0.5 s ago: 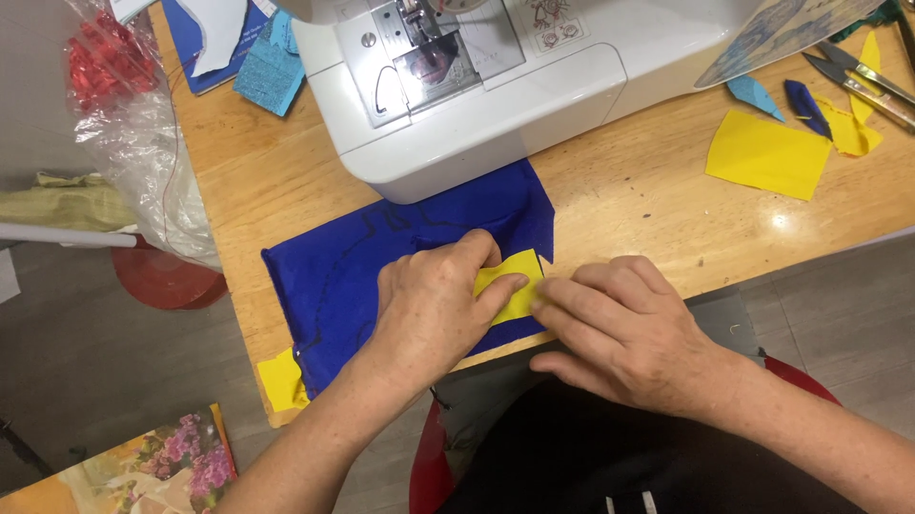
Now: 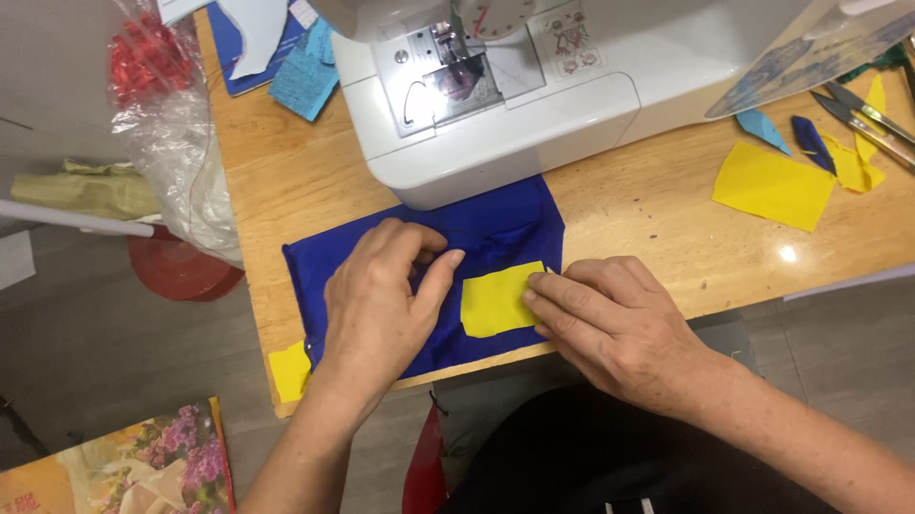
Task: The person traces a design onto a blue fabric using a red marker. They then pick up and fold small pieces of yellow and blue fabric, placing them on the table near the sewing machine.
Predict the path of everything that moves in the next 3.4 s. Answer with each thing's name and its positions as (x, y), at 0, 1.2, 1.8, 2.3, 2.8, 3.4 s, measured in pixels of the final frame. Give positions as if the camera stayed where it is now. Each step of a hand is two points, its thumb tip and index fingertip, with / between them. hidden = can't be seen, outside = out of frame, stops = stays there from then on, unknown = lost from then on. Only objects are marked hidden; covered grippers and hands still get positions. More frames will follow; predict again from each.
small yellow fabric piece: (503, 300) (499, 304) (498, 305) (502, 309) (522, 305) (526, 307)
left hand: (456, 253)/(442, 255) (456, 271)/(447, 258) (460, 276)/(459, 263) (473, 295)/(487, 268) (490, 302)/(490, 276) (476, 288)/(480, 273)
right hand: (536, 323)/(526, 297) (514, 327)/(485, 298) (521, 316)/(478, 282) (526, 321)/(514, 307) (560, 336)/(538, 315) (587, 335)/(592, 324)

